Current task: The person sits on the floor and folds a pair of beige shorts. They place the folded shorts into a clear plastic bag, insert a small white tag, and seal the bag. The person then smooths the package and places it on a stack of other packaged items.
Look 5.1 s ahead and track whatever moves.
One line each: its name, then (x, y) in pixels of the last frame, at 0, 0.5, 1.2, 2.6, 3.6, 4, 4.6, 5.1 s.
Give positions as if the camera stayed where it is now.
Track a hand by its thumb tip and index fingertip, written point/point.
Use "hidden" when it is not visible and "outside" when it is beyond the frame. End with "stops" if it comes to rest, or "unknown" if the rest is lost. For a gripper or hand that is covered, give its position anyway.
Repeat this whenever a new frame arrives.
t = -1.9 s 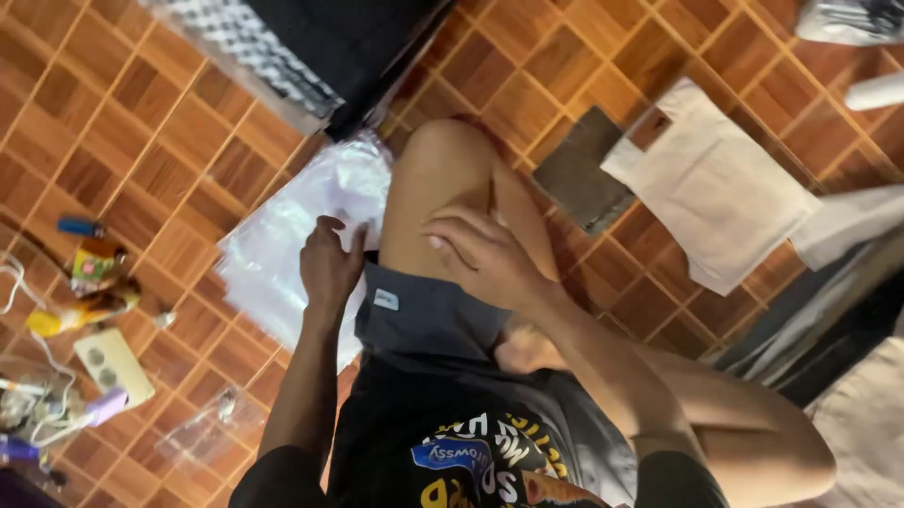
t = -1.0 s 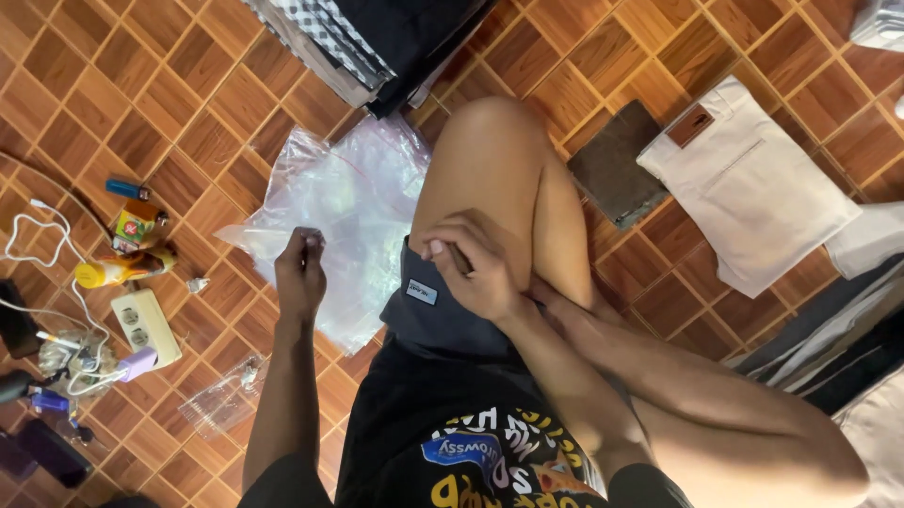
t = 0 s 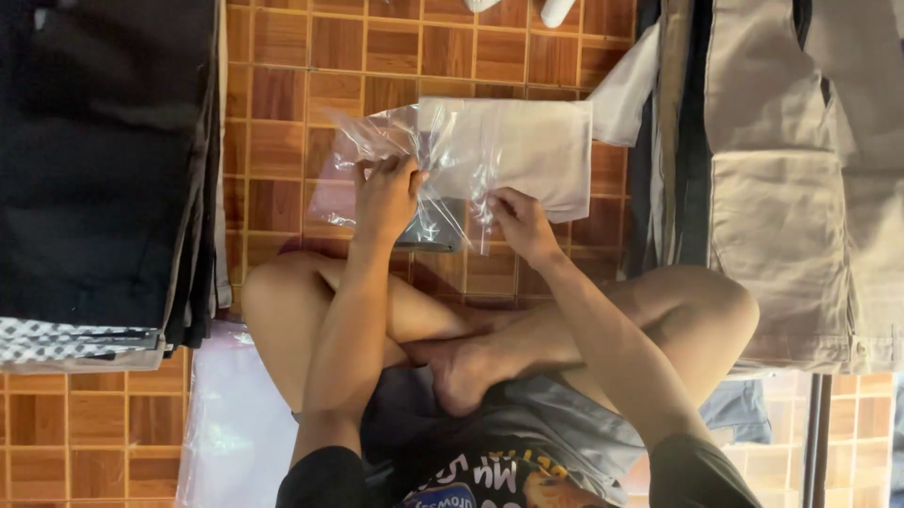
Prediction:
clear plastic bag: (410, 169) (399, 173) (411, 163) (396, 152) (404, 161) (393, 163) (337, 137) (284, 150)
left hand: (423, 172)/(410, 176) (454, 183)/(452, 192) (390, 159)/(390, 187) (290, 142)/(316, 158) (320, 147)/(275, 144) (462, 199)/(440, 210) (374, 164)/(364, 177) (336, 171)/(363, 154)
right hand: (490, 199)/(482, 201) (471, 201)/(467, 206) (495, 183)/(511, 181) (547, 155)/(461, 198) (486, 186)/(484, 182) (450, 226)/(444, 210) (508, 182)/(497, 179) (438, 149)/(449, 126)

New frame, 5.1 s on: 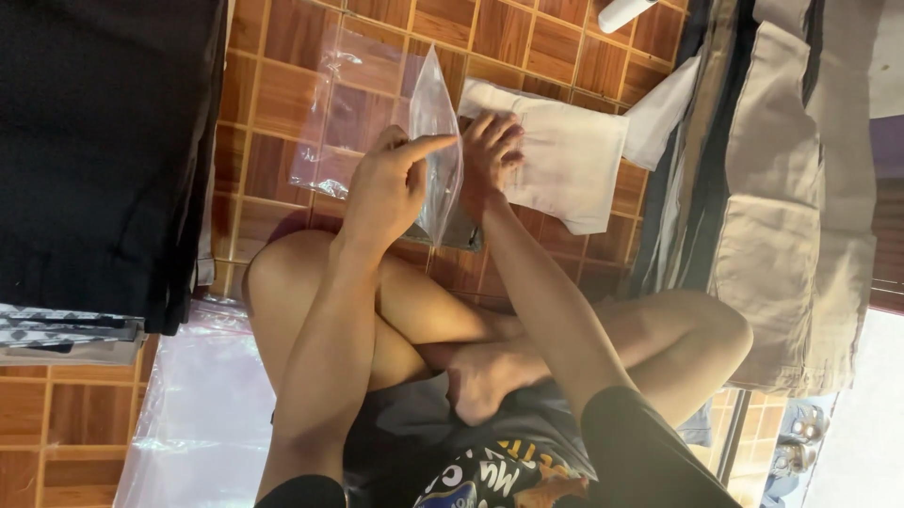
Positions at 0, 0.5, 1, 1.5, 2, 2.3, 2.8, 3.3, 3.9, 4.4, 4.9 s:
clear plastic bag: (376, 124) (384, 126) (435, 155) (424, 163) (407, 152) (418, 154) (436, 142) (444, 135) (469, 136) (582, 139) (563, 145)
folded beige shorts: (544, 152) (553, 174) (559, 189) (581, 193) (584, 174) (609, 168) (632, 182) (588, 247) (586, 227) (537, 232) (574, 224)
left hand: (416, 156)/(455, 143) (432, 152)/(460, 144) (494, 194)/(523, 183) (488, 206)/(505, 194) (483, 182)/(471, 161) (498, 180)/(502, 179) (492, 204)/(507, 198) (498, 197)/(499, 194) (503, 218)/(510, 209) (600, 234)/(616, 208) (595, 219)/(548, 197)
right hand: (477, 137)/(495, 115) (568, 274)/(546, 250) (574, 197)/(621, 176) (565, 196)/(579, 176) (575, 204)/(585, 176) (607, 184)/(618, 159) (630, 189)/(672, 134) (604, 262)/(559, 229) (573, 242)/(558, 191) (538, 225)/(526, 197) (561, 217)/(558, 209)

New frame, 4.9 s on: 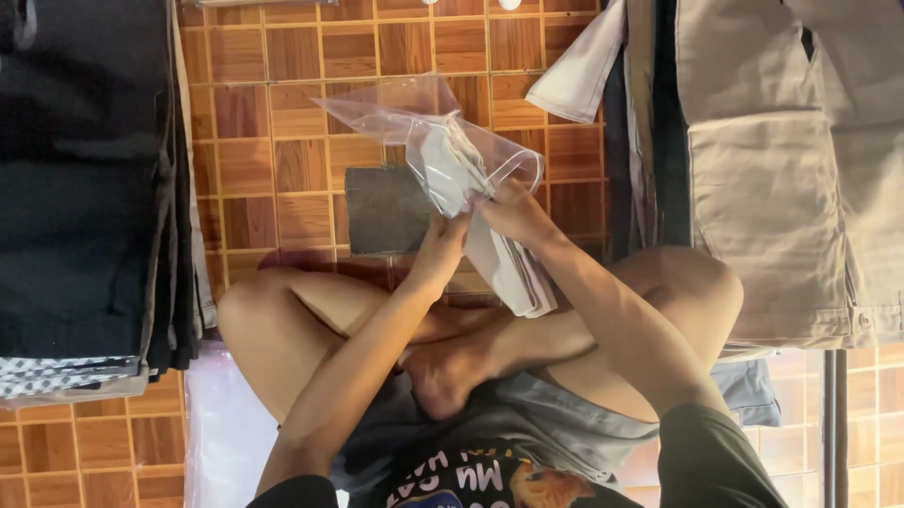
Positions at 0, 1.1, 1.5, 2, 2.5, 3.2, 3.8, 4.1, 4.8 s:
clear plastic bag: (441, 138) (424, 159) (429, 150) (448, 130) (437, 191) (447, 156) (438, 181) (434, 171) (431, 172)
folded beige shorts: (480, 209) (451, 202) (430, 154) (448, 130) (435, 201) (440, 165) (434, 192) (433, 181) (426, 178)
left hand: (472, 200)/(450, 190) (400, 201)/(452, 181) (427, 208)/(464, 212) (426, 170)/(414, 149) (340, 179)/(335, 190) (333, 160)/(335, 156) (333, 123)/(305, 99) (416, 169)/(395, 126) (310, 164)/(287, 132)
right hand: (467, 205)/(473, 198) (451, 326)/(444, 232) (482, 212)/(439, 200) (538, 151)/(551, 161) (519, 160)/(525, 161) (559, 135)/(552, 132) (549, 100)/(556, 100) (464, 182)/(467, 139) (484, 153)/(477, 126)

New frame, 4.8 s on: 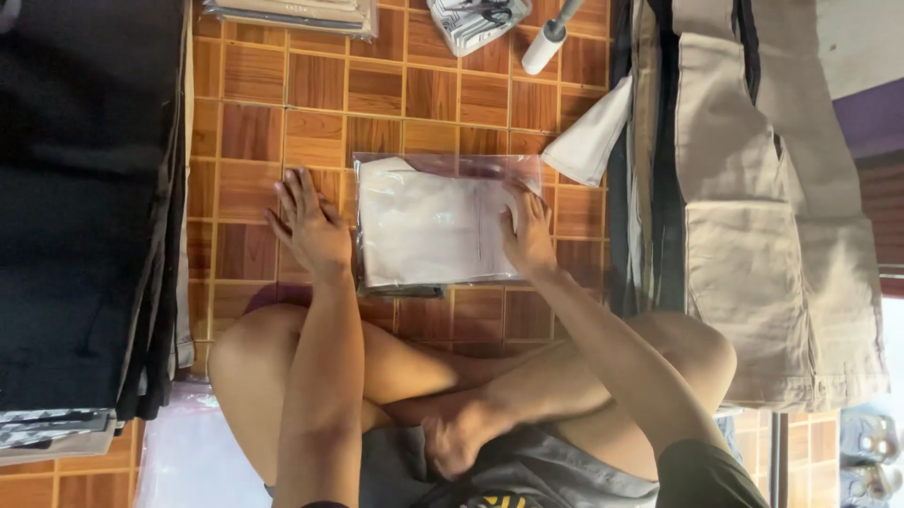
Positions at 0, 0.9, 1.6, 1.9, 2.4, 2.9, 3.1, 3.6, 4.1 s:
white Crocodile logo tag: hidden (446, 52) (442, 56) (443, 52) (463, 13) (439, 228) stops
small plastic tub of tags: (477, 20) (477, 20) (477, 20) (477, 20) (477, 20) (477, 20) (477, 20) (477, 20) (456, 64)
right hand: (505, 210)/(501, 185) (448, 90)/(444, 85) (453, 67)/(461, 50) (458, 51)/(468, 49) (488, 3)/(496, 21) (482, 221)/(487, 217) (474, 179)/(478, 174) (473, 92)/(469, 94) (476, 78)/(465, 77)

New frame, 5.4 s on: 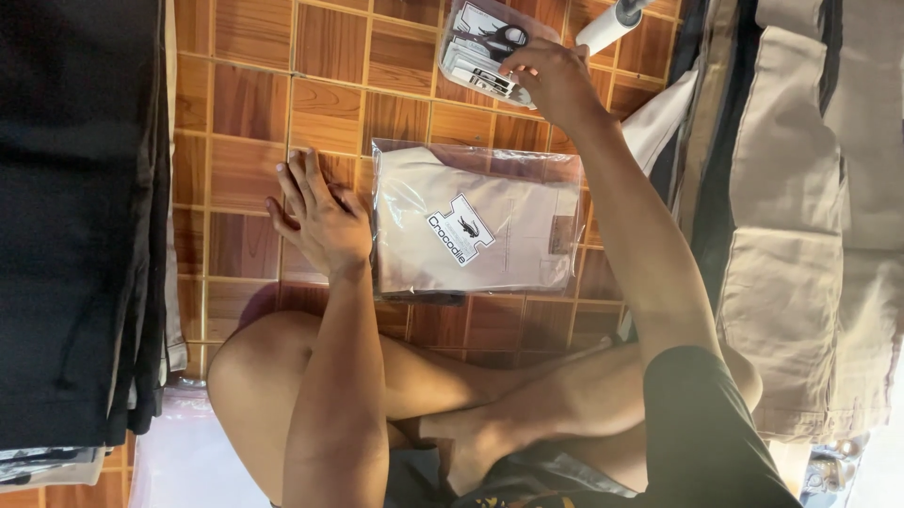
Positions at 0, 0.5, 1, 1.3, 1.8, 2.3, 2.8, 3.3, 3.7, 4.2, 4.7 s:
clear plastic bag: (475, 219) (475, 219) (475, 219) (475, 219) (475, 219) (475, 219) (475, 219) (485, 227) (500, 242) (497, 236) (459, 210)
folded beige shorts: (473, 226) (473, 226) (473, 226) (473, 226) (473, 226) (473, 226) (473, 226) (482, 233) (498, 248) (494, 242) (457, 216)
white Crocodile logo tag: (460, 230) (460, 230) (460, 230) (460, 230) (460, 230) (460, 230) (460, 230) (460, 230) (468, 241) (593, 203) (582, 232)
small black-and-white rectangular tag: (483, 80) (483, 80) (483, 80) (485, 99) (485, 90) (525, 60) (468, 256) (468, 256) (481, 261) (608, 207) (605, 224)
small plastic tub of tags: (494, 52) (490, 66) (489, 71) (488, 72) (489, 74) (491, 83) stops
left hand: (333, 187)/(308, 150) (336, 191)/(309, 151) (339, 192)/(309, 151) (339, 192)/(309, 151) (333, 190)/(309, 152) (334, 193)/(307, 155) (332, 203)/(315, 170) (390, 226)/(378, 219) (408, 242)/(403, 243) (456, 248)/(435, 231) (397, 232)/(401, 203)
right hand: (513, 76)/(503, 73) (510, 100)/(494, 91) (495, 121)/(495, 100) (494, 114)/(495, 100) (497, 105)/(500, 96) (547, 91)/(559, 58) (587, 263)/(586, 257) (577, 271)/(584, 265) (488, 285)/(501, 248) (619, 212)/(623, 206) (608, 229)/(605, 224)

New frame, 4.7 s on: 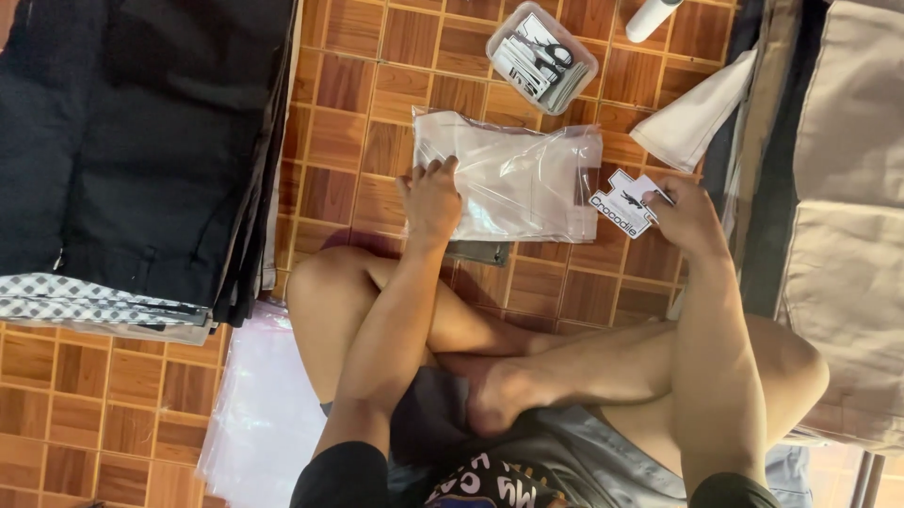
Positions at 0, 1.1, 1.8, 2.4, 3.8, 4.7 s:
clear plastic bag: (506, 178) (508, 179) (509, 181) (513, 179) (555, 207) (566, 239)
folded beige shorts: (503, 183) (505, 185) (505, 182) (509, 179) (548, 213) (551, 255)
white Crocodile logo tag: (624, 203) (501, 192) (486, 196) (486, 196) hidden hidden
small black-and-white rectangular tag: (650, 198) (523, 190) (504, 190) (504, 190) hidden hidden
left hand: (447, 190)/(453, 166) (440, 155)/(416, 150) (438, 147)/(417, 141) (435, 147)/(411, 138) (536, 238)/(527, 141) (481, 228)/(490, 209)
right hand: (648, 196)/(647, 194) (553, 183)/(540, 166) (561, 170)/(539, 183) (595, 153)/(574, 160) (656, 230)/(646, 219) (629, 272)/(634, 243)

